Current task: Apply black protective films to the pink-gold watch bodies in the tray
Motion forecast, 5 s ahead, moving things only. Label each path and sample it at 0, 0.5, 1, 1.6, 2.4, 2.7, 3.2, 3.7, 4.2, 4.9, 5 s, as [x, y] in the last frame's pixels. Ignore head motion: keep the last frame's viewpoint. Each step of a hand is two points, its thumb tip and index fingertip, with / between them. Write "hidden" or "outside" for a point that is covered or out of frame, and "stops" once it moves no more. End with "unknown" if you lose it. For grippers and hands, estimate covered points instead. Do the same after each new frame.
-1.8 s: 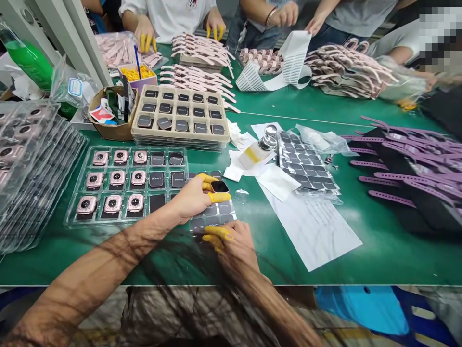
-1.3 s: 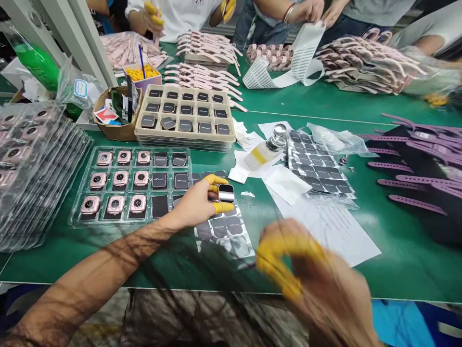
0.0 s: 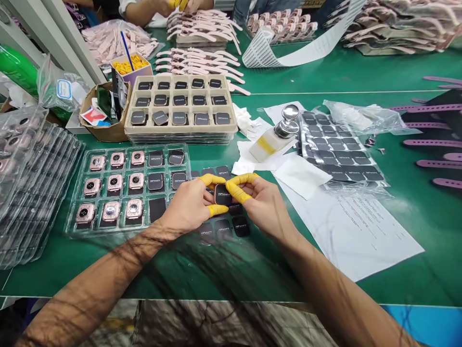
pink-gold watch body: [223, 195] [223, 195] [187, 194] [180, 211] stops
pink-gold watch body: [134, 209] [134, 209] [134, 209] [133, 210] [222, 201] [214, 187] [212, 196] [217, 192] [234, 190] [219, 192] [222, 195]
clear sheet of black films: [222, 227] [222, 227] [222, 227] [222, 227] [222, 227] [222, 227] [222, 227] [222, 227] [221, 221] [224, 213] [224, 213]
small white wipe: [242, 167] [242, 167] [242, 167] [242, 167] [242, 167] [242, 167] [209, 197] [240, 173] stops
left hand: [226, 212]/[227, 186] [227, 212]/[226, 187] [191, 184]/[192, 183] [134, 216]/[138, 213] [231, 205]/[222, 195] [231, 189]/[213, 175] [226, 216]/[217, 185] [227, 217]/[215, 184] [253, 211]/[235, 182] [226, 211]/[222, 181] [226, 213]/[223, 183]
right hand: [220, 188]/[228, 187] [223, 187]/[229, 187] [235, 176]/[230, 177] [228, 184]/[224, 189] [248, 198]/[241, 202] [256, 195]/[261, 194] [225, 194]/[224, 196] [244, 176]/[242, 175] [239, 216]/[236, 209] [229, 185]/[233, 181] [224, 190]/[228, 186]

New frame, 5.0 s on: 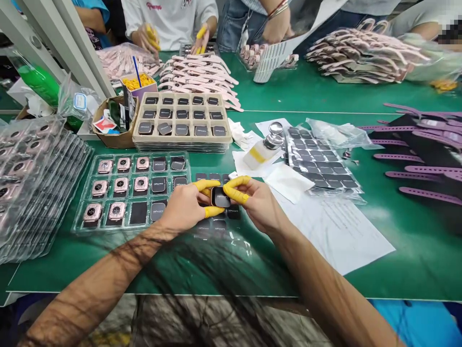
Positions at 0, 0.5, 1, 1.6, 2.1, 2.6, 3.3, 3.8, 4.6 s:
pink-gold watch body: [219, 197] [217, 199] [218, 200] [207, 197] [138, 214] stops
pink-gold watch body: [141, 184] [141, 184] [141, 184] [141, 184] [141, 184] [141, 170] [203, 186] [211, 194] [222, 190]
left hand: [223, 212]/[220, 187] [222, 214]/[220, 190] [220, 214]/[219, 191] [209, 192]/[206, 188] [138, 192]/[139, 186] [164, 169]/[162, 161] [225, 198]/[207, 177] [219, 210]/[213, 185] [237, 198]/[229, 187]
right hand: [221, 191]/[225, 189] [218, 198]/[222, 193] [218, 195]/[222, 193] [233, 178]/[230, 180] [230, 183]/[226, 184] [231, 186]/[227, 180] [254, 210]/[266, 208] [231, 188]/[234, 189] [220, 229]/[216, 213]

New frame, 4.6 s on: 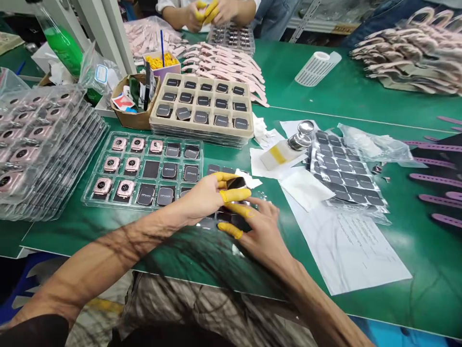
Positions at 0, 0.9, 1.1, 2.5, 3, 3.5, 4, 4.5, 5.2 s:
pink-gold watch body: [235, 183] [227, 185] [224, 190] [209, 179] [152, 168] stops
pink-gold watch body: [156, 147] [156, 147] [156, 147] [156, 147] [155, 147] [185, 149] [230, 192] [228, 191] [220, 188]
clear sheet of black films: [220, 214] [236, 174] stops
small white wipe: [248, 179] [248, 179] [248, 179] [248, 179] [248, 179] [248, 179] [248, 179] [248, 179] [216, 189]
black protective film: hidden [307, 246] [236, 192] hidden hidden hidden hidden hidden hidden
left hand: [251, 194]/[243, 181] [242, 200]/[235, 178] [229, 205]/[229, 179] [214, 173]/[212, 169] [154, 154]/[156, 148] [186, 143]/[189, 141] [238, 211]/[225, 179] [236, 209]/[226, 182] [232, 210]/[224, 181]
right hand: [225, 223]/[223, 206] [279, 216]/[282, 219] [233, 185]/[237, 182] [252, 172]/[244, 174] [243, 177]/[239, 182] [245, 179]/[240, 174] [233, 187]/[228, 185] [251, 187]/[249, 193] [232, 188]/[231, 190]

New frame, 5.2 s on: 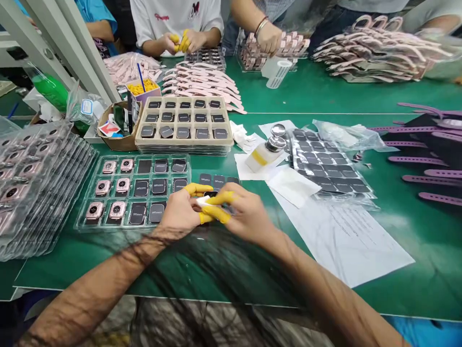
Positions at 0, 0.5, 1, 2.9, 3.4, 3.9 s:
pink-gold watch body: [209, 200] [215, 200] [237, 184] [221, 205] [223, 206] [138, 178]
clear sheet of black films: [215, 186] [215, 186] [222, 213] [215, 196] stops
small white wipe: [204, 201] [222, 191] [231, 180] stops
left hand: [222, 220]/[212, 192] [224, 219]/[214, 193] [252, 202]/[239, 180] unknown
right hand: [219, 198]/[219, 200] [222, 190]/[224, 194] [238, 213]/[237, 199] [224, 202]/[229, 198] [222, 207]/[230, 194] [228, 201]/[225, 197]

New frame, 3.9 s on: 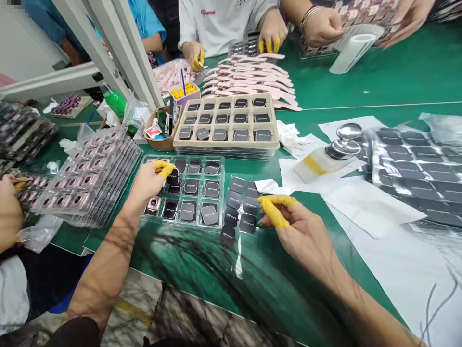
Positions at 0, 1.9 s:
pink-gold watch body: [173, 174] [183, 163]
left hand: [176, 165]/[175, 167] [258, 232]/[249, 202]
right hand: [265, 209]/[261, 204] [248, 213]/[247, 211]

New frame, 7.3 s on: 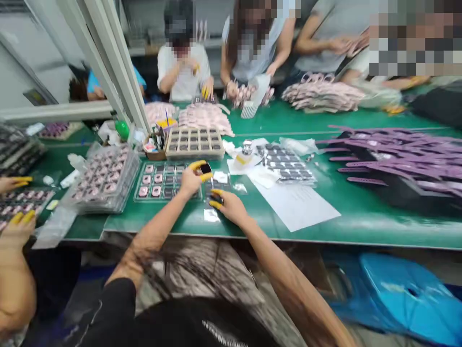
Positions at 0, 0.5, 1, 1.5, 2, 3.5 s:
pink-gold watch body: [205, 169] [214, 173] [222, 177] [220, 176] [219, 177] [168, 163]
clear sheet of black films: [215, 196] [219, 193] [224, 190] [221, 188] stops

